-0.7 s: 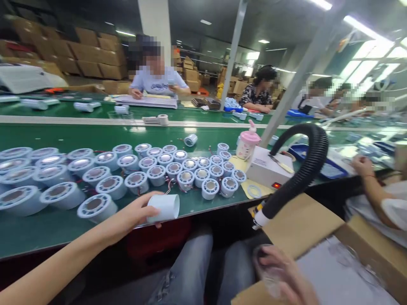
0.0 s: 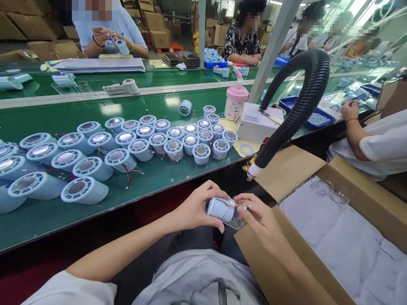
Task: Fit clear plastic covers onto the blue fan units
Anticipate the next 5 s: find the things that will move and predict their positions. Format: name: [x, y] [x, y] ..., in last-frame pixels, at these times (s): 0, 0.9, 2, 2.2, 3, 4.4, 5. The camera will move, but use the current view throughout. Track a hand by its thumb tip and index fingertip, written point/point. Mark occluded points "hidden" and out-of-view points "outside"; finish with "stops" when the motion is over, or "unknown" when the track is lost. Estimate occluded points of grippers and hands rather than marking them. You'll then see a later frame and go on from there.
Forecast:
light blue cylindrical fan unit: [221, 209] [226, 222] [244, 181] [240, 182] [234, 181] [230, 225] [230, 231]
clear plastic cover: [237, 218] [235, 223] [252, 187] [248, 188] [241, 191] [236, 226] [234, 232]
left hand: [228, 232]/[231, 201] [228, 244]/[239, 209] [247, 184]/[246, 172] [244, 186]/[242, 173] [239, 181]/[236, 173] [223, 252]/[242, 209] [221, 259]/[241, 211]
right hand: [238, 207]/[238, 221] [237, 210]/[244, 228] [246, 195]/[254, 184] [243, 197]/[251, 185] [235, 196]/[244, 187] [239, 244]/[241, 218] [243, 233]/[240, 218]

